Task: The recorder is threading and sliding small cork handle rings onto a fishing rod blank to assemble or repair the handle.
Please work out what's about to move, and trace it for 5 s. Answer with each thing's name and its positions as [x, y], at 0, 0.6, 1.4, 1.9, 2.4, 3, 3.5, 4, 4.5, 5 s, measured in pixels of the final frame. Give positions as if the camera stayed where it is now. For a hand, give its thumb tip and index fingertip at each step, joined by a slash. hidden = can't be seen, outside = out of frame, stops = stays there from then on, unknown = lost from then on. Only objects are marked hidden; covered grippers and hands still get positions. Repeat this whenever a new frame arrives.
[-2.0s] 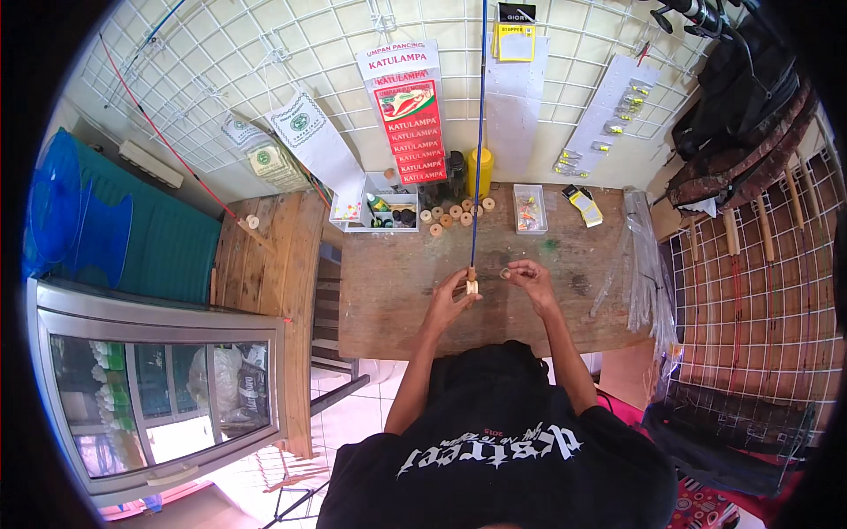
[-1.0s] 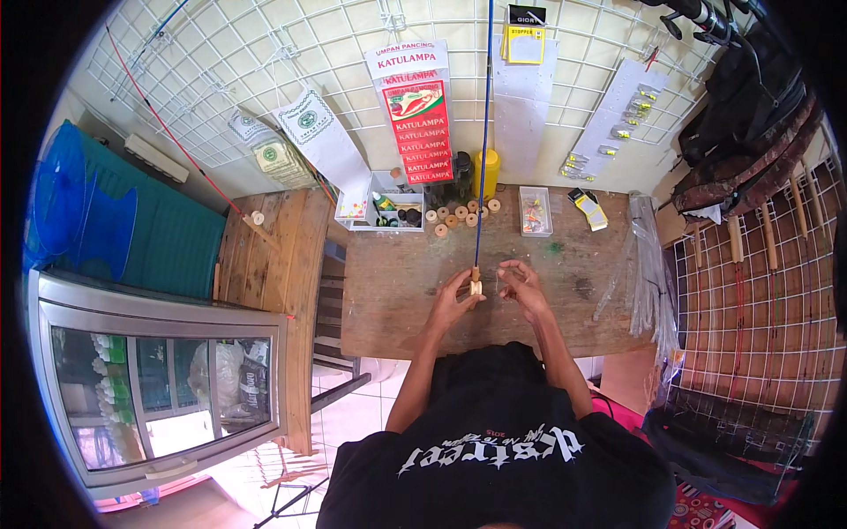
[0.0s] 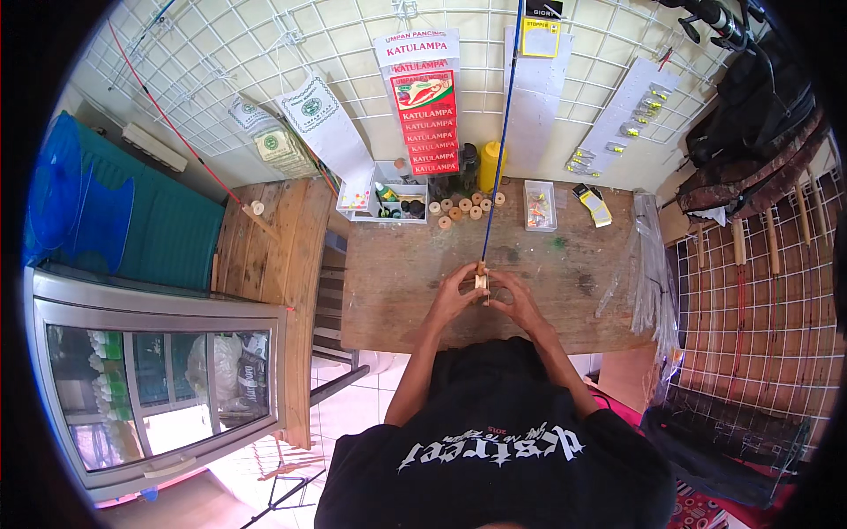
blue fishing rod with wooden handle and reel: [498, 167] [496, 167] [497, 165] [499, 162] [509, 164] [515, 164] [507, 165] stops
left hand: [486, 293]/[478, 264] [485, 292]/[477, 263] [486, 290]/[480, 265] [488, 292]/[480, 265] [484, 291]/[477, 263] [488, 293]/[479, 259] [468, 272]/[466, 264] [470, 282]/[468, 280] [479, 292]/[473, 285] [486, 305]/[475, 285]
right hand: [487, 304]/[488, 272] [480, 299]/[479, 278] [494, 285]/[485, 263] [486, 284]/[478, 269] [488, 275]/[480, 273] stops

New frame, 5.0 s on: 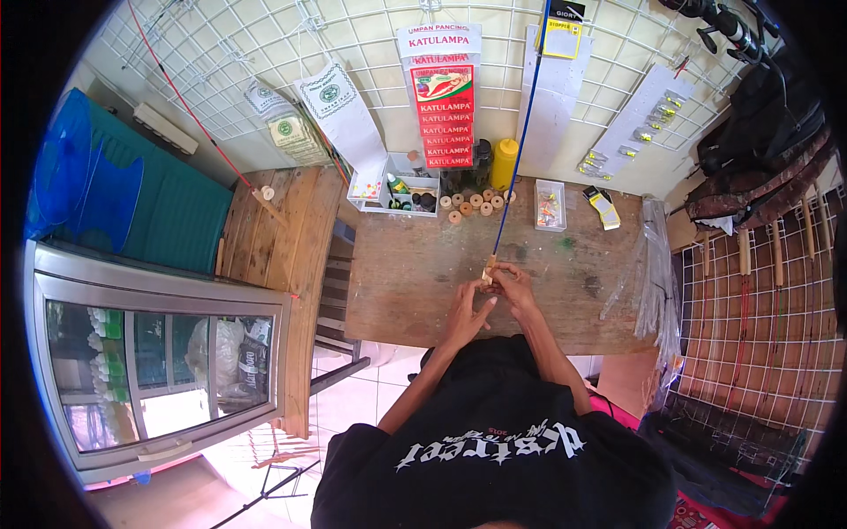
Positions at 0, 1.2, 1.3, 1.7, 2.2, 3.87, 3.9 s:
blue fishing rod with wooden handle and reel: [516, 164] [510, 163] [512, 163] [525, 161] [518, 162] [452, 43] [448, 45]
left hand: [493, 301]/[482, 281] [492, 283]/[485, 262] [492, 284]/[486, 264] [488, 284]/[488, 269] [482, 290]/[485, 276] [494, 277]/[492, 260] [493, 278]/[491, 260]
right hand: [490, 269]/[489, 267] [488, 270]/[487, 266] [490, 270]/[489, 266] [491, 265]/[489, 256] [497, 274]/[494, 266] [492, 302]/[490, 294] [490, 303]/[488, 296]

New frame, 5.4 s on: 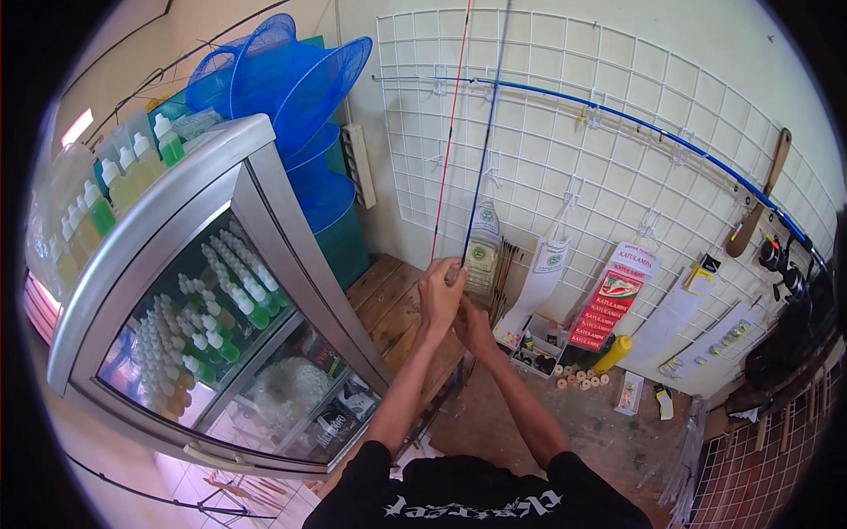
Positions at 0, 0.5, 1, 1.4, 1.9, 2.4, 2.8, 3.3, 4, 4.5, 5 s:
blue fishing rod with wooden handle and reel: [482, 165] [446, 152] [448, 147] [439, 143] [464, 143] [454, 152] [450, 160] [445, 163] [444, 220] stops
left hand: [462, 269]/[457, 261] [444, 261]/[439, 255] [441, 256]/[434, 250] [438, 264]/[433, 256] [445, 260]/[441, 253] [442, 261]/[438, 254] [444, 257]/[438, 248] [441, 260]/[432, 244] [469, 377]/[470, 359] [466, 385]/[464, 359] [468, 386]/[465, 366]
right hand: [455, 315]/[454, 298] [441, 309]/[442, 295] [437, 302]/[438, 291] [437, 307]/[437, 291] [441, 306]/[443, 290] [456, 317]/[459, 306] [459, 328]/[459, 316] [467, 343]/[467, 332] [494, 352]/[494, 346] [505, 293]/[514, 284] [507, 293]/[513, 289]

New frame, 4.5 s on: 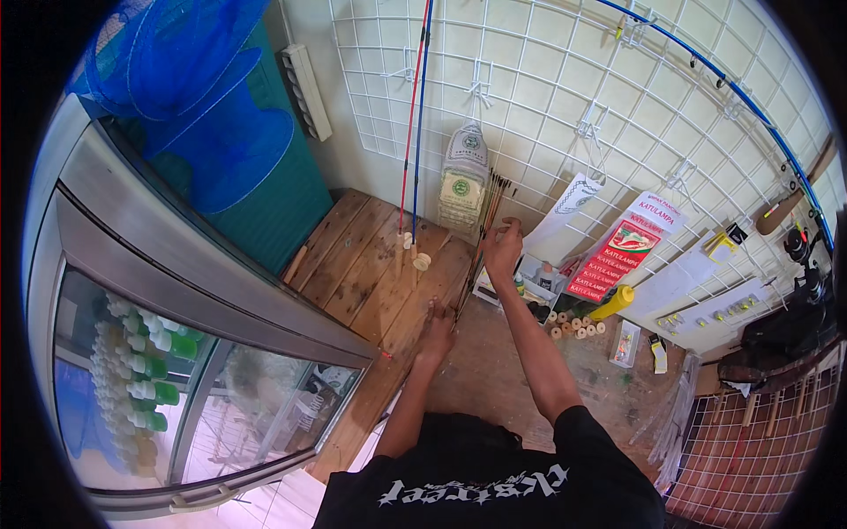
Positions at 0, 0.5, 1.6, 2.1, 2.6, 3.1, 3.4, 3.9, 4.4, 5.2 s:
yellow fishing rod with wooden handle: hidden hidden hidden hidden hidden hidden [495, 229] [470, 278] [471, 300] [534, 343]
left hand: [454, 331]/[451, 302] [457, 333]/[452, 310] [457, 333]/[454, 317] [455, 331]/[453, 318] [452, 332]/[454, 316] [452, 332]/[453, 317] [453, 332]/[454, 315] [451, 321]/[451, 303] [450, 338]/[449, 330] [437, 373]/[435, 364]
right hand: [497, 229]/[507, 219] [498, 228]/[505, 223] [493, 235]/[496, 233] [494, 239]/[499, 235] [498, 234]/[500, 232] [494, 233]/[499, 232] [493, 241]/[500, 238] [468, 280]/[466, 277] [470, 307]/[466, 300] [566, 377]/[560, 366]

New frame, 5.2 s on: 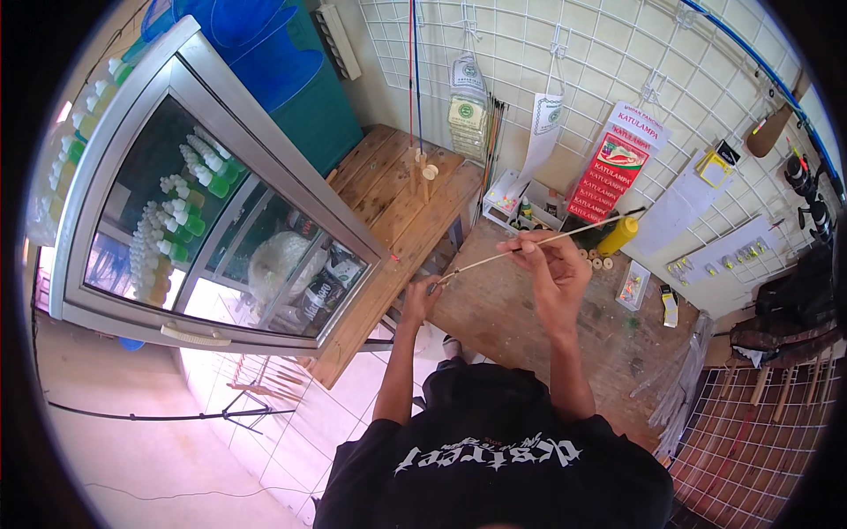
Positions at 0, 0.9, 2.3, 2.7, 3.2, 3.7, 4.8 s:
yellow fishing rod with wooden handle: [523, 247] [583, 313] [693, 329] [712, 236] [714, 190] [677, 173] [668, 171]
left hand: [441, 287]/[441, 279] [440, 311]/[451, 297] [531, 356]/[530, 351] [568, 334]/[567, 330] [598, 301]/[599, 292] [600, 282]/[598, 274] [612, 258]/[609, 250]
right hand: [528, 246]/[523, 234] [677, 320]/[685, 298] [742, 324]/[743, 306] [689, 297]/[693, 275] [607, 306]/[605, 294] [560, 328]/[573, 312] [558, 328]/[580, 301]

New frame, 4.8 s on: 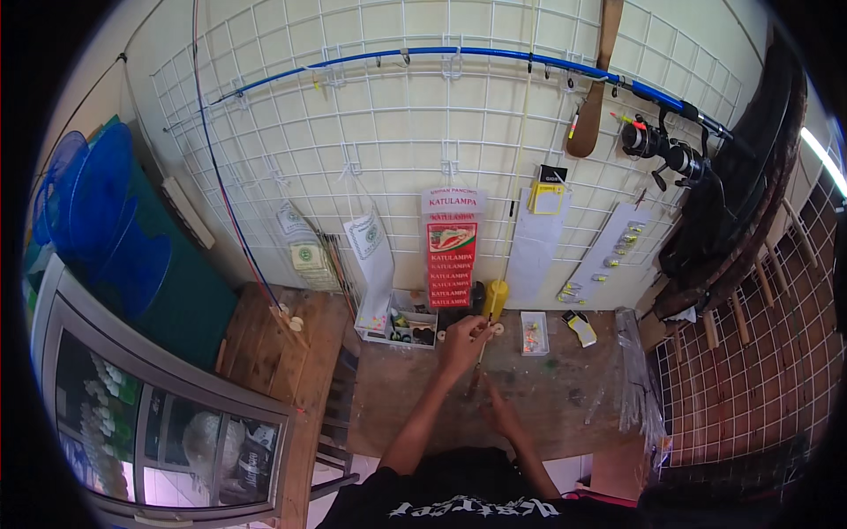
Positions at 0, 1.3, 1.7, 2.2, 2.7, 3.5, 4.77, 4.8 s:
yellow fishing rod with wooden handle: [513, 218] [500, 246] [498, 256] stops
small round wooden spool: [449, 351] [449, 351] [449, 351] [448, 359] [446, 368] [465, 394] [468, 403] [468, 403]
left hand: [491, 330]/[486, 324] [480, 373]/[478, 359] [465, 364]/[466, 357] [454, 364]/[454, 347] [445, 376]/[440, 363] [468, 408]/[464, 387] [469, 415]/[468, 395] [469, 416]/[468, 395]
right hand: [479, 410]/[487, 377] [484, 425]/[489, 397] [483, 424]/[488, 397] [486, 426]/[491, 399] [479, 420]/[481, 401] [479, 403]/[481, 394] [484, 408]/[490, 399] [484, 408]/[490, 400]

